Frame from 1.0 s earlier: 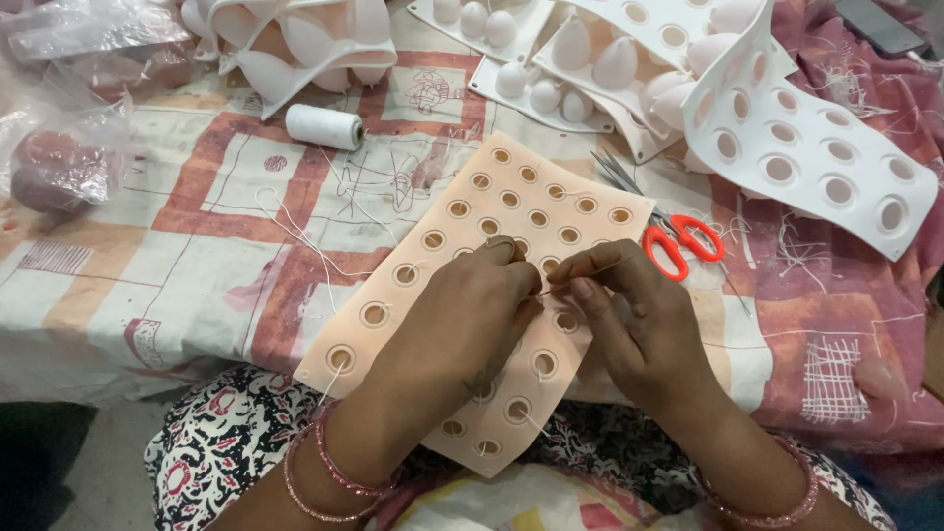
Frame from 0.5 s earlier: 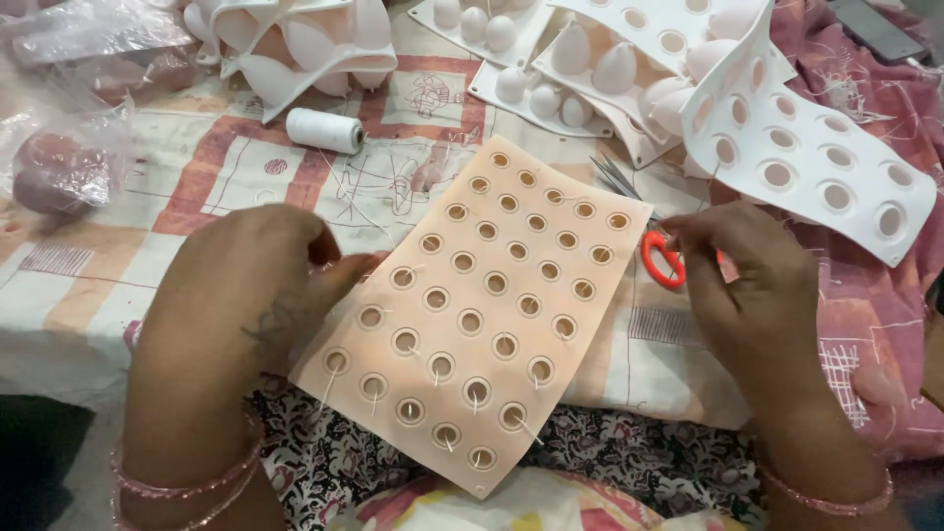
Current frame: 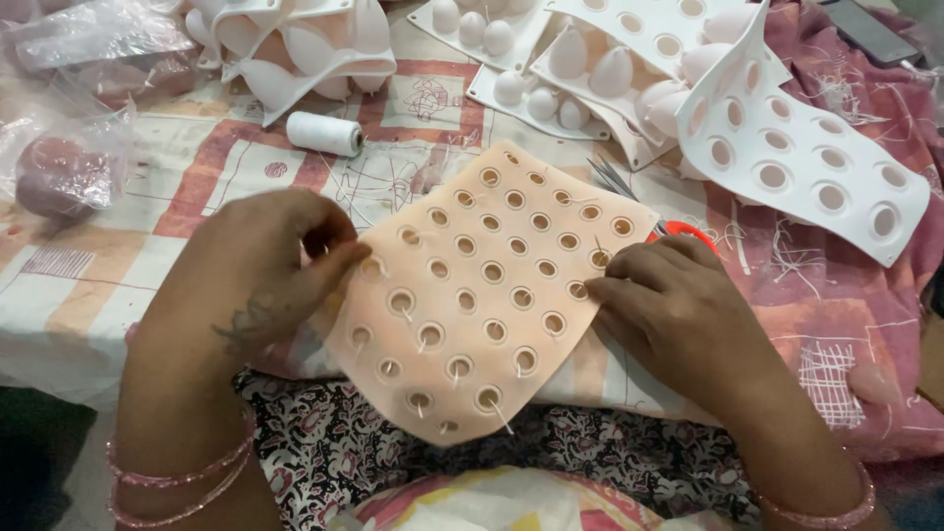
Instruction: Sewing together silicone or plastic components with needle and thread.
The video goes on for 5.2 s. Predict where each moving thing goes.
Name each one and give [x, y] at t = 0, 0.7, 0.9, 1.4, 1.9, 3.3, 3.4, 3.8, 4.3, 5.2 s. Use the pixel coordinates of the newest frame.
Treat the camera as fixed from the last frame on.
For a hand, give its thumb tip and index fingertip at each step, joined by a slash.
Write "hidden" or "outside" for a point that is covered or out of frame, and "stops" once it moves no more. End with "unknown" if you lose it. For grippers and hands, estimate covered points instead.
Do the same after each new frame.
peach silicone mold: [479, 288] [456, 281] [472, 261] [487, 225] [471, 290] stops
sewing needle: [599, 248] [613, 249] [660, 237] [812, 197] [558, 284] [580, 256] [597, 255] [591, 276] [588, 282] [586, 285]
short white thread piece: hidden hidden hidden hidden hidden [735, 237] [720, 231] [623, 318] [612, 320] [594, 323]
left hand: [368, 249]/[342, 243] [560, 413]/[504, 327] [502, 279]/[479, 277] [503, 265]/[479, 262] [562, 312]/[547, 247] [542, 311]/[575, 289] [550, 323]/[591, 298] [614, 356]/[605, 313] [586, 321]/[583, 325] [585, 324]/[578, 319]
right hand: [599, 317]/[589, 291] [589, 307]/[597, 291] [603, 283]/[613, 247] [728, 238]/[729, 213] [574, 324]/[624, 227] [742, 237]/[753, 227] [737, 233]/[730, 228] [639, 325]/[635, 319] [628, 331]/[625, 280] [610, 339]/[610, 316]

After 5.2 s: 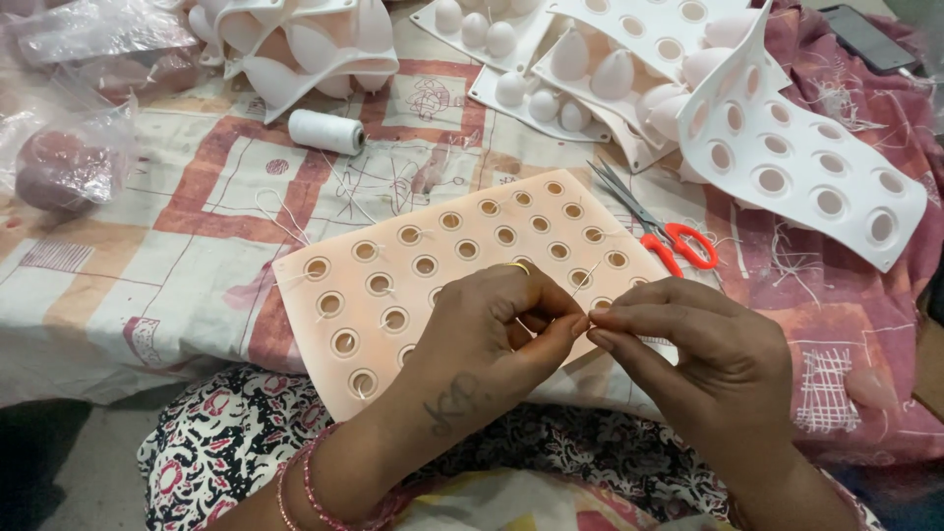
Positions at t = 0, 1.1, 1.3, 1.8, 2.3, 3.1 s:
sewing needle: [581, 285] [579, 285] [569, 247] [613, 307] [612, 324] [612, 327]
short white thread piece: [588, 323] [587, 326] [601, 319] [636, 300] [629, 304] [625, 306]
left hand: [580, 324]/[572, 319] [573, 327]/[573, 318] [558, 307]/[573, 287] [593, 348]/[602, 314] [600, 356]/[605, 332] [602, 357]/[602, 341]
right hand: [604, 339]/[605, 316] [600, 338]/[607, 318] [613, 341]/[611, 322] [650, 306]/[642, 298] [644, 311]/[639, 308] [641, 313]/[631, 308]

